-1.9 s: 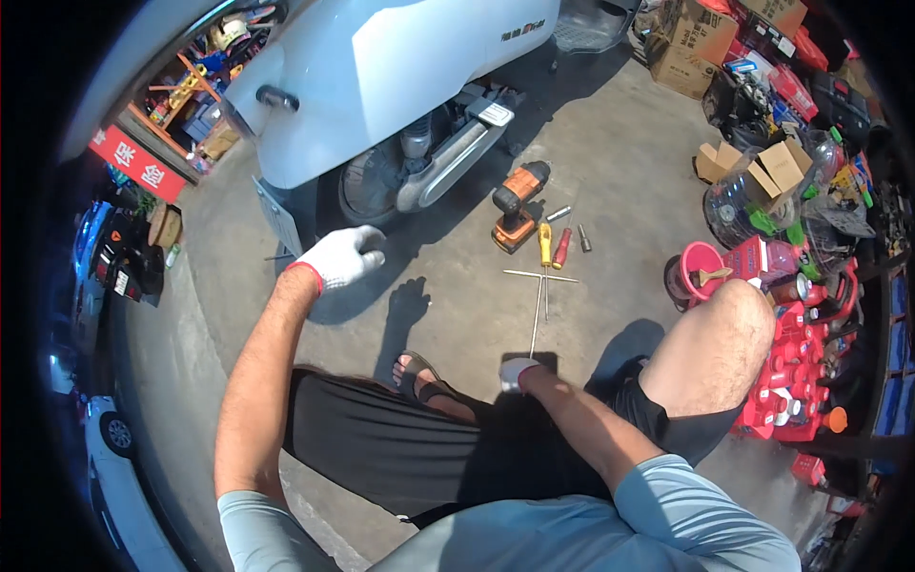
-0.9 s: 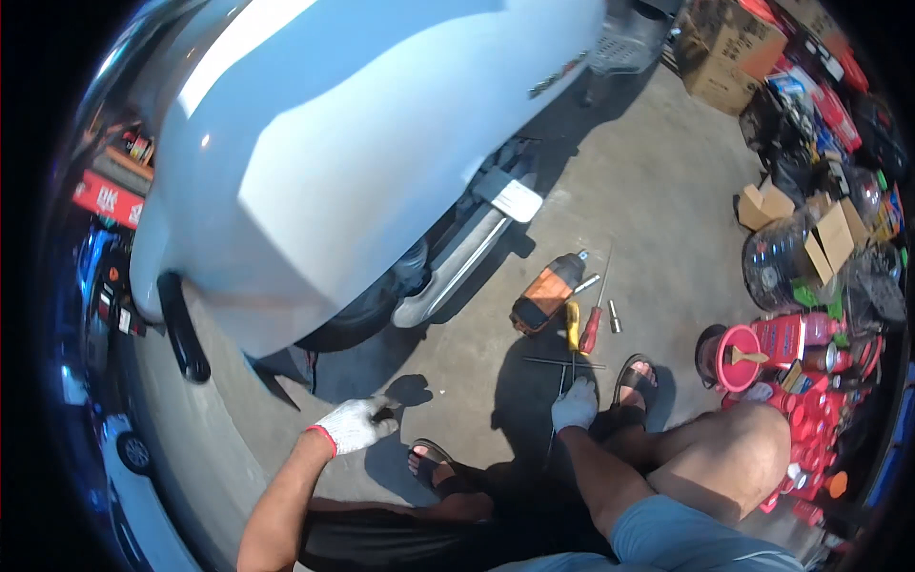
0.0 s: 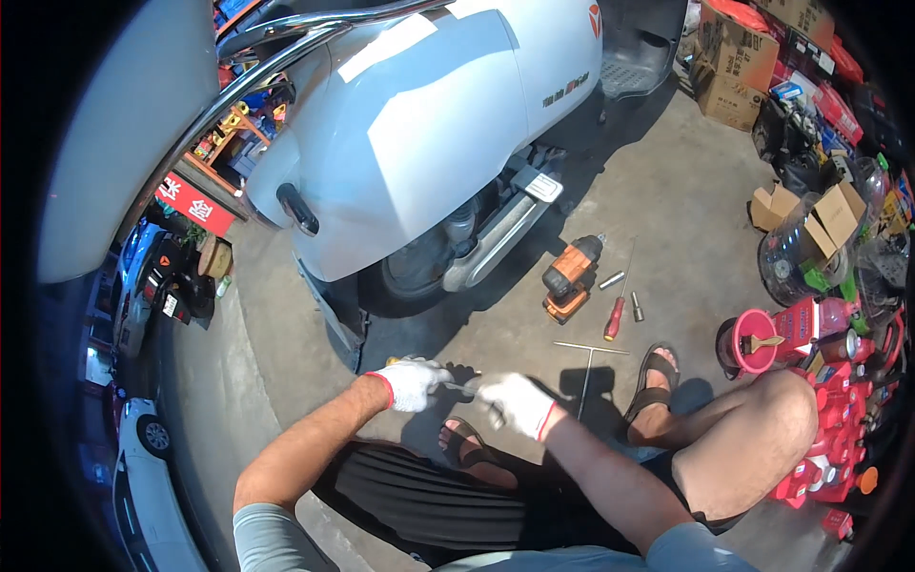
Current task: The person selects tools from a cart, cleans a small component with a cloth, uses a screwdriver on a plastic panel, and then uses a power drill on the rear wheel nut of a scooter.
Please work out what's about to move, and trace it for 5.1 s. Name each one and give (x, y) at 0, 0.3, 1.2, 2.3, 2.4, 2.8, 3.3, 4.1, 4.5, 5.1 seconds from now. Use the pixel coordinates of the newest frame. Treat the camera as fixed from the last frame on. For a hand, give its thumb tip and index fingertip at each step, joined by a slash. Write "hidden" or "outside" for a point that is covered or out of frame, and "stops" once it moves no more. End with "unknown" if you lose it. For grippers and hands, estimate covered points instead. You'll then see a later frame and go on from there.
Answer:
yellow-handled screwdriver: (415, 366) (429, 410) (473, 382) (416, 364) (436, 374) (481, 377) (478, 375) (456, 371) (431, 365) (431, 363)
left hand: (431, 394)/(450, 380) (462, 390)/(444, 381) (449, 331)/(441, 323) (437, 328)/(429, 321) (435, 339)/(425, 329) (465, 375)/(460, 382) (494, 383)/(495, 397) (474, 383)/(467, 398) (438, 379)/(432, 383) (436, 372)/(429, 375)
right hand: (479, 389)/(469, 393) (478, 327)/(467, 329) (467, 319)/(460, 327) (450, 307)/(444, 312) (456, 311)/(450, 317) (471, 313)/(468, 321) (469, 312)/(464, 321) (461, 305)/(455, 313) (456, 303)/(446, 310) (459, 300)/(450, 306)

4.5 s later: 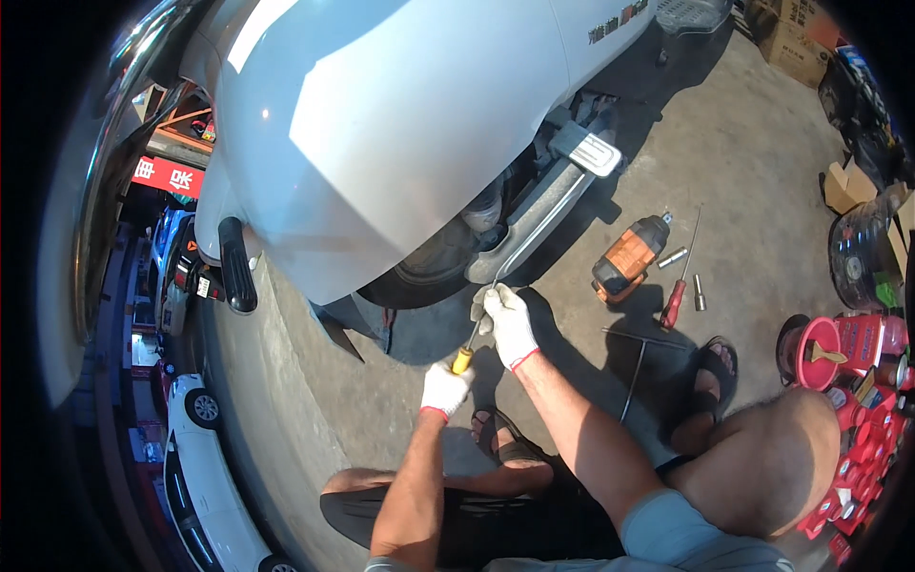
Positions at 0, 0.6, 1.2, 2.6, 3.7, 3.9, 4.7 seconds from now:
yellow-handled screwdriver: (462, 360) (461, 358) (511, 370) (498, 367) (450, 342) (455, 345) (475, 374)
left hand: (471, 370)/(466, 372) (469, 363)/(462, 364) (532, 373)/(530, 392) (527, 372)/(522, 387) (464, 340)/(459, 339) (478, 343)/(469, 338) (486, 296)/(500, 294)
right hand: (487, 291)/(476, 299) (491, 287)/(480, 295) (502, 287)/(493, 297) (503, 294)/(494, 303) (498, 287)/(491, 285) (500, 288)/(494, 286) (493, 284)/(484, 289)

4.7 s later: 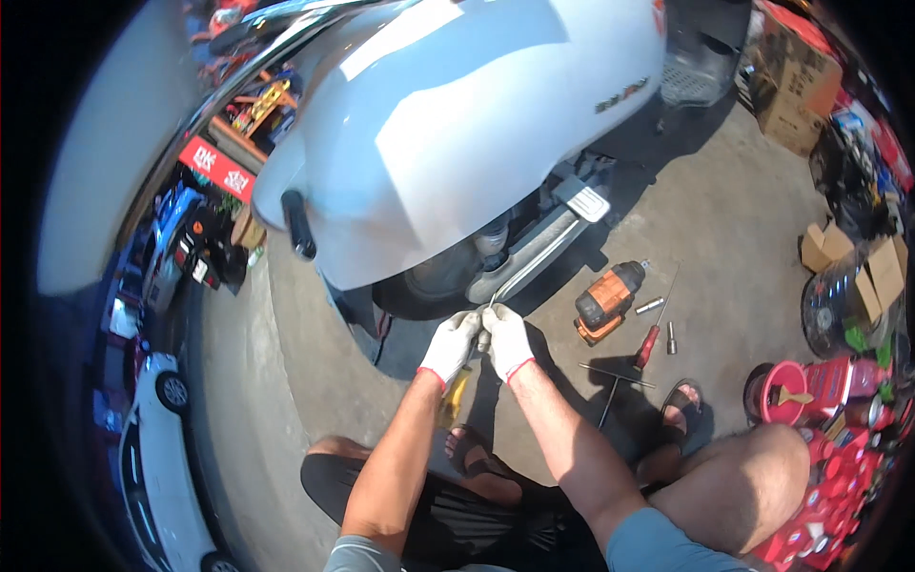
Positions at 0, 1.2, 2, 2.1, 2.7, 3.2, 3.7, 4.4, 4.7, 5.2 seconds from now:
yellow-handled screwdriver: (460, 380) (540, 438) (540, 451) stops
long silver-white plastic cover: (538, 263) (539, 262) (553, 268) (546, 262) (538, 324) (537, 325) (534, 325) (541, 374) (544, 380) (545, 381)
left hand: (477, 318)/(489, 319) (490, 291)/(500, 287) (507, 300)/(510, 293) (496, 290)/(503, 284) (571, 334)/(555, 309) (521, 365)/(503, 329) (526, 369)/(507, 358) (529, 411)/(502, 388) stops
right hand: (484, 309)/(476, 313) (544, 366)/(560, 360) (616, 273)/(647, 279) (604, 273)/(636, 277) (601, 272)/(624, 270) (605, 275)/(632, 266) (601, 273)/(627, 267) (571, 357)/(573, 345) (577, 358)/(584, 350) (575, 358)/(583, 351)

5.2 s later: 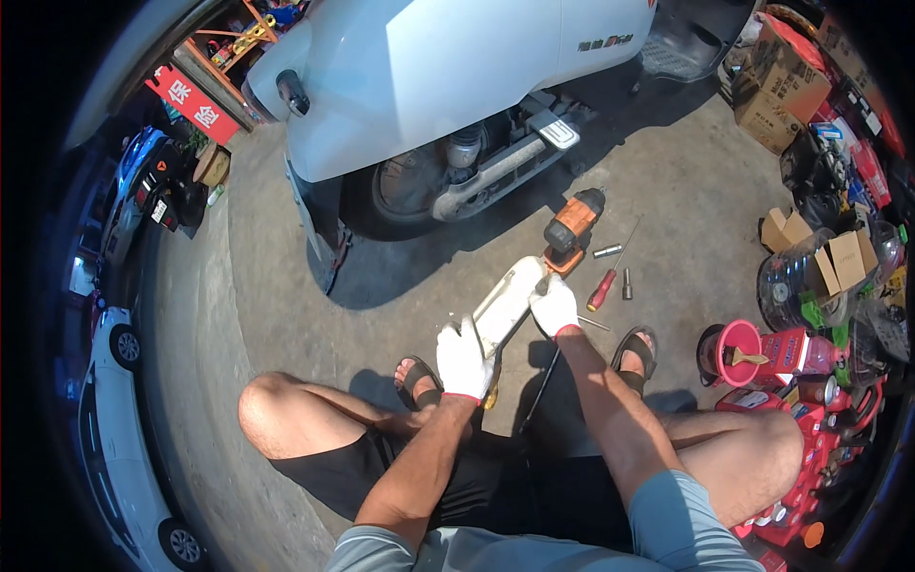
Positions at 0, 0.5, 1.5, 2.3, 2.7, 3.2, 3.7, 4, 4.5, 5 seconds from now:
long silver-white plastic cover: (503, 306) (507, 307) (511, 307) (511, 307) (509, 307) (493, 297) stops
right hand: (533, 291)/(542, 285) (535, 294)/(544, 286) (539, 289)/(545, 287) (540, 289)/(544, 287) (538, 290)/(544, 287) (516, 283)/(523, 266) (503, 277)/(507, 260) (501, 277)/(506, 261) (514, 274)/(516, 259) (519, 270)/(522, 264)

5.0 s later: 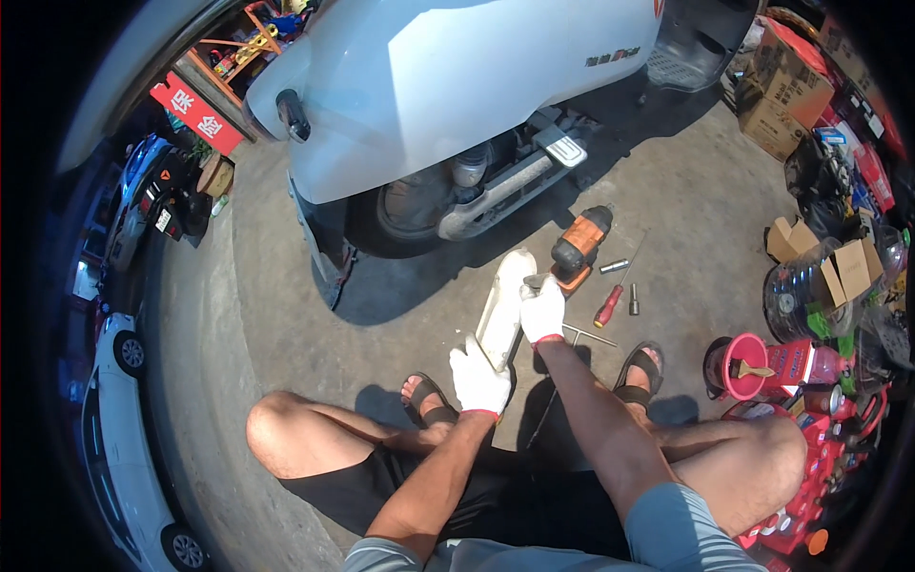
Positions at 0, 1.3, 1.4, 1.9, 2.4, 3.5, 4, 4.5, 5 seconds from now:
long silver-white plastic cover: (502, 310) (504, 312) (503, 312) (508, 313) (558, 287) (714, 283) stops
dark metal socket: (633, 299) (633, 299) (633, 299) (633, 299) (633, 299) (633, 299) (606, 295) (575, 290) (539, 285)
left hand: (497, 360)/(468, 334) (497, 363)/(470, 337) (496, 363)/(469, 337) (514, 367)/(509, 357) (530, 382)/(525, 372) (497, 370)/(494, 369) (550, 359)/(549, 357) (535, 331)/(544, 335) (503, 283)/(518, 286)
right hand: (526, 288)/(529, 282) (527, 290)/(530, 285) (527, 292)/(530, 287) (509, 312)/(511, 308) (574, 287)/(555, 261) (712, 277)/(721, 272) (636, 305)/(640, 292) (584, 305)/(606, 264) (569, 278)/(573, 255)

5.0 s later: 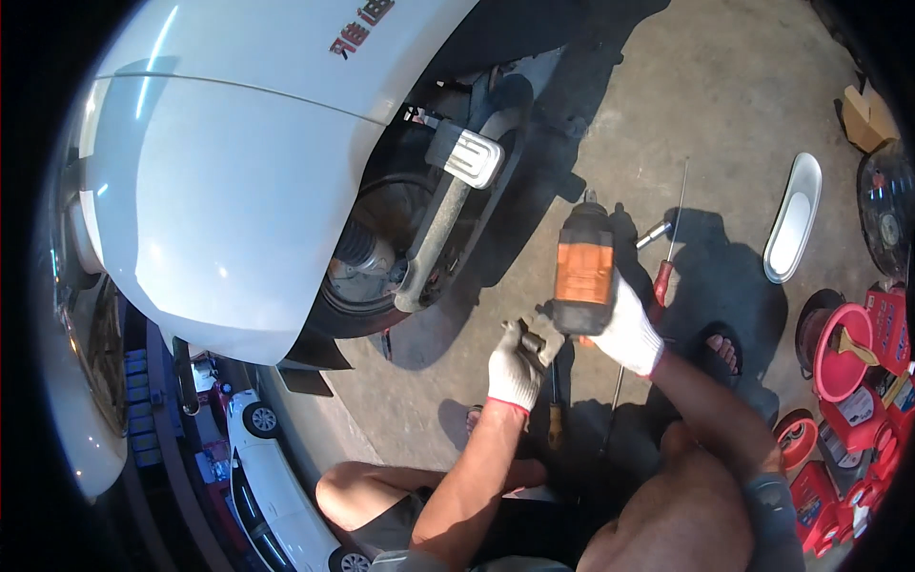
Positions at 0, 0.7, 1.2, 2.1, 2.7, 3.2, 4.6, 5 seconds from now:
orange and black impact driver: (583, 272) (571, 338) (570, 338) (529, 338) (523, 330) (526, 334) (613, 205) (618, 198)
dark metal socket: (528, 339) (503, 308) (498, 305) (460, 276) (460, 272) (461, 273) (538, 145) (539, 140)
left hand: (508, 318)/(525, 318) (485, 287)/(504, 284) (496, 291)/(516, 294) (463, 271)/(491, 271) (459, 264)/(482, 265) (459, 262)/(482, 269) (450, 267)/(456, 261) (513, 199)/(536, 190)
right hand: (575, 302)/(577, 262) (572, 394)/(561, 346) (570, 394)/(559, 348) (562, 320)/(537, 325) (538, 336)/(524, 335) (538, 334)/(523, 334) (582, 260)/(581, 237) (582, 251)/(572, 229)

